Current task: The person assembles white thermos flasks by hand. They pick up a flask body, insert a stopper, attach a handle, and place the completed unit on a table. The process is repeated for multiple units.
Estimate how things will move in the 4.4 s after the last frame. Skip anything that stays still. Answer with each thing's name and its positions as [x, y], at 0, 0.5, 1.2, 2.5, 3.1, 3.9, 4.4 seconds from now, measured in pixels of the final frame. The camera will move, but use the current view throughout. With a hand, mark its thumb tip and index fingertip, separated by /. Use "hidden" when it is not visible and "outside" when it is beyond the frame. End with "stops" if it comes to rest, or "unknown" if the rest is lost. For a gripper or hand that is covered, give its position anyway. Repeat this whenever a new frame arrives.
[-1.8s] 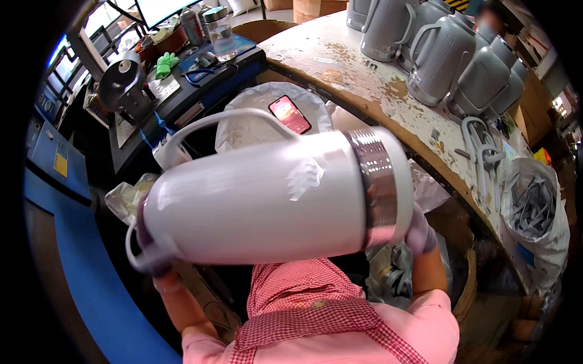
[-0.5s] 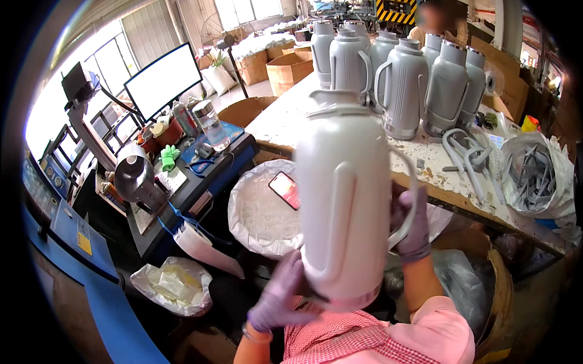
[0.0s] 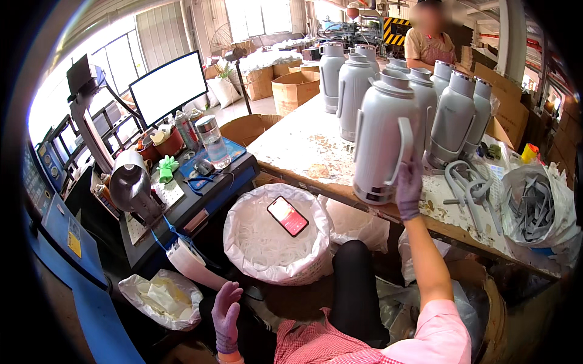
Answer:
white thermos flask with handles: [384, 138] [339, 103] [335, 107] stops
white thermos flask with handles: [424, 109] [424, 109] [390, 100] [388, 106] stops
left hand: [237, 304]/[229, 283] [227, 306]/[222, 291] [198, 304]/[217, 291] [194, 312]/[205, 295] outside/[177, 363] outside outside
right hand: [402, 163]/[401, 162] [351, 116]/[363, 107] [368, 136]/[385, 120] [342, 205]/[348, 187] [343, 198]/[347, 178] [354, 186]/[353, 173] [330, 196]/[327, 184]

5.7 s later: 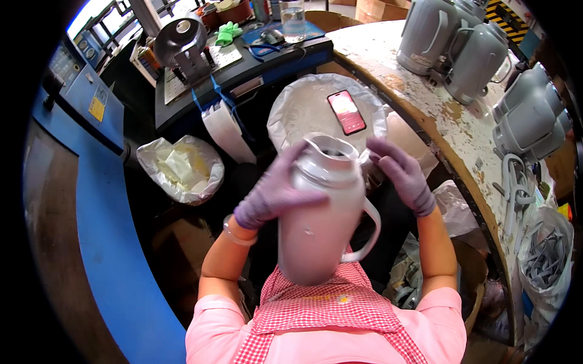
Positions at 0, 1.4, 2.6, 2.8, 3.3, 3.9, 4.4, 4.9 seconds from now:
white flask body: [321, 211] [269, 189] [265, 201] [274, 197] [285, 186] [276, 190] [272, 148] [281, 154]
translucent sealing ring: hidden hidden hidden [329, 110] [305, 167] hidden hidden hidden
left hand: [326, 199]/[310, 145] [250, 207]/[243, 142] [282, 222]/[258, 179] [287, 211]/[266, 175] [303, 202]/[278, 163] [312, 206]/[286, 168] [272, 208]/[207, 187] [294, 217]/[258, 197]
right hand: [380, 162]/[372, 142] [472, 14]/[482, 8] [327, 103]/[326, 103] [336, 119]/[336, 117] [313, 191]/[297, 173] [312, 209]/[298, 201] [350, 111]/[338, 107] [229, 123]/[223, 109]

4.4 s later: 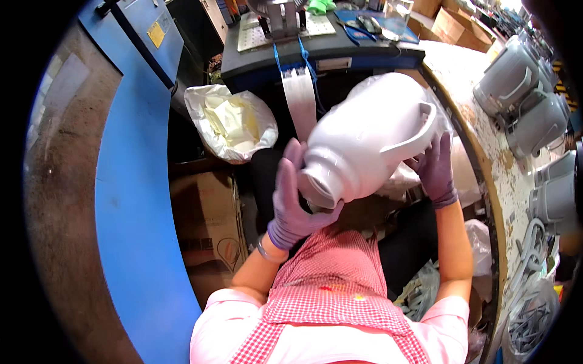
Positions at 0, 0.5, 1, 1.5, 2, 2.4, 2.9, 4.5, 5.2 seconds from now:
white flask body: [366, 138] [355, 147] [360, 154] [367, 138] [348, 148] [349, 148] [350, 150] [180, 61] outside
white flask body: [276, 5] [276, 5] [276, 5] [276, 5] [276, 5] [276, 5] [276, 5] outside [325, 116]
shiny sticker label: hidden hidden [294, 91] [292, 187] [379, 100] [378, 103] [382, 104] hidden hidden
left hand: [340, 198]/[284, 155] [340, 209]/[313, 177] [342, 212]/[317, 181] [342, 216]/[328, 183] [335, 213]/[308, 182] [332, 212]/[304, 181] [335, 213]/[310, 180] [210, 104]/[192, 97] [265, 217]/[278, 168]
right hand: [439, 130]/[423, 119] [308, 93]/[305, 77] [296, 94]/[291, 85] [326, 182]/[319, 172] [398, 108]/[394, 111] [397, 108]/[394, 112] [384, 106]/[389, 99] outside [377, 132]/[353, 94]

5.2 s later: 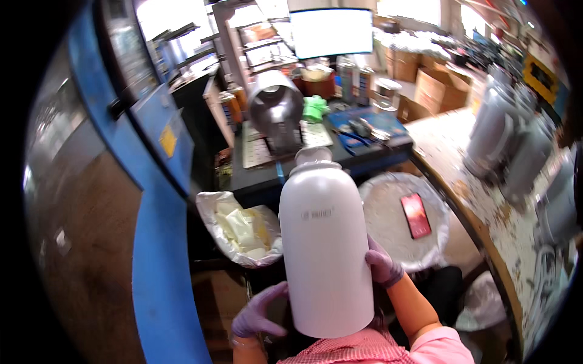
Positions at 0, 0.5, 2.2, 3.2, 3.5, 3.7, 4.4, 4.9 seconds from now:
white flask body: [325, 246] [358, 313] [383, 346] [365, 309] [367, 313] [362, 313] [356, 312] [346, 295]
U-shaped plastic carrying handle: hidden hidden [405, 265] outside [294, 350] [287, 348] [293, 356] [249, 337]
round flask base with chrome band: hidden hidden hidden hidden hidden hidden outside [474, 321]
clear plastic bag of flask bases: hidden [449, 362] [449, 362] [449, 362] outside outside outside outside
left hand: [284, 329]/[289, 288] [321, 274]/[331, 240] [379, 339]/[386, 314] [348, 316]/[344, 276] [332, 301]/[325, 268] [325, 297]/[323, 276] [322, 304]/[322, 282] [276, 282]/[279, 267]
right hand: [370, 255]/[347, 216] [492, 269]/[499, 259] [428, 295]/[419, 304] [395, 358]/[402, 344] outside outside outside [475, 340]/[488, 319]

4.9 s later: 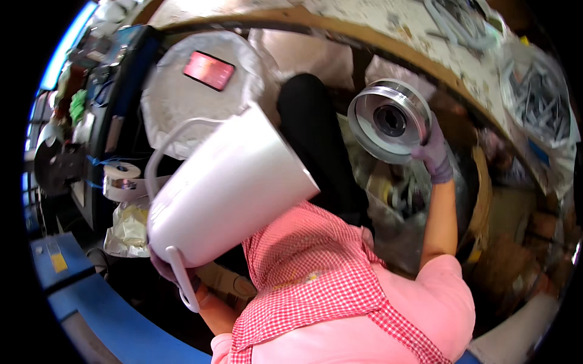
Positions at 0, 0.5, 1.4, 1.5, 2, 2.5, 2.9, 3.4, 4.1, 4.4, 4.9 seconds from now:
white flask body: [230, 189] [204, 200] [176, 175] [158, 186] [148, 217] [151, 217] [190, 295] [142, 192] [168, 255] [149, 209] [154, 242]
U-shaped plastic carrying handle: [191, 305] [185, 298] [140, 302] [142, 326] [180, 341] [138, 294] [149, 264] [110, 291] [139, 259] [89, 306] [92, 327]
round flask base with chrome band: [390, 120] [284, 130] [307, 78] [287, 76] [244, 69] [280, 125] [272, 274] [245, 71] [267, 226] [262, 109] [254, 139]
left hand: [156, 250]/[152, 235] [180, 237]/[169, 228] [136, 241]/[123, 229] [133, 264]/[109, 264] [160, 299]/[126, 305] [147, 250]/[108, 242] [215, 202]/[168, 150] [127, 257]/[109, 232] [171, 216]/[142, 184] [113, 270]/[88, 245] [154, 332]/[103, 315]
right hand: [410, 147]/[413, 108] [299, 198]/[292, 122] [312, 152]/[303, 97] [306, 137]/[300, 90] [300, 65]/[266, 73] [288, 220]/[300, 165] [312, 317]/[317, 306] [268, 137]/[245, 67] [300, 242]/[286, 253] [272, 65]/[248, 78] [258, 112]/[264, 136]

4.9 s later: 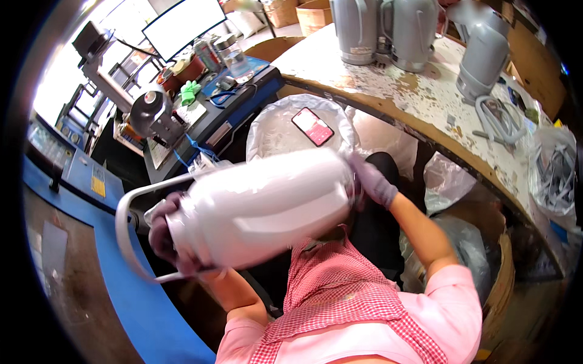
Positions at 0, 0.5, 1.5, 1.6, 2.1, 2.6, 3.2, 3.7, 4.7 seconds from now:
white flask body: [260, 209] [293, 220] [405, 35] [407, 38] hidden hidden hidden hidden hidden
U-shaped plastic carrying handle: [123, 237] [158, 195] hidden hidden hidden hidden hidden hidden hidden
round flask base with chrome band: [351, 180] [376, 130] [400, 75] [400, 73] hidden hidden hidden hidden hidden
clear plastic bag of flask bases: [446, 259] [446, 259] [446, 259] [446, 259] [446, 259] [442, 269] [449, 241] [435, 254] [434, 269]
left hand: [207, 273]/[164, 231] [157, 195]/[193, 184] [267, 208]/[256, 184] [264, 213]/[256, 190] [270, 211]/[270, 192] [284, 210]/[284, 188] [304, 206]/[308, 185] [309, 213]/[315, 192] [292, 223]/[294, 202]
right hand: [350, 168]/[347, 188] [357, 252]/[360, 229] [398, 50]/[411, 45] [407, 71]/[419, 62] [454, 284]/[466, 283] [470, 279]/[486, 278] [503, 208]/[496, 205] [458, 232]/[466, 218] [416, 229]/[423, 219]

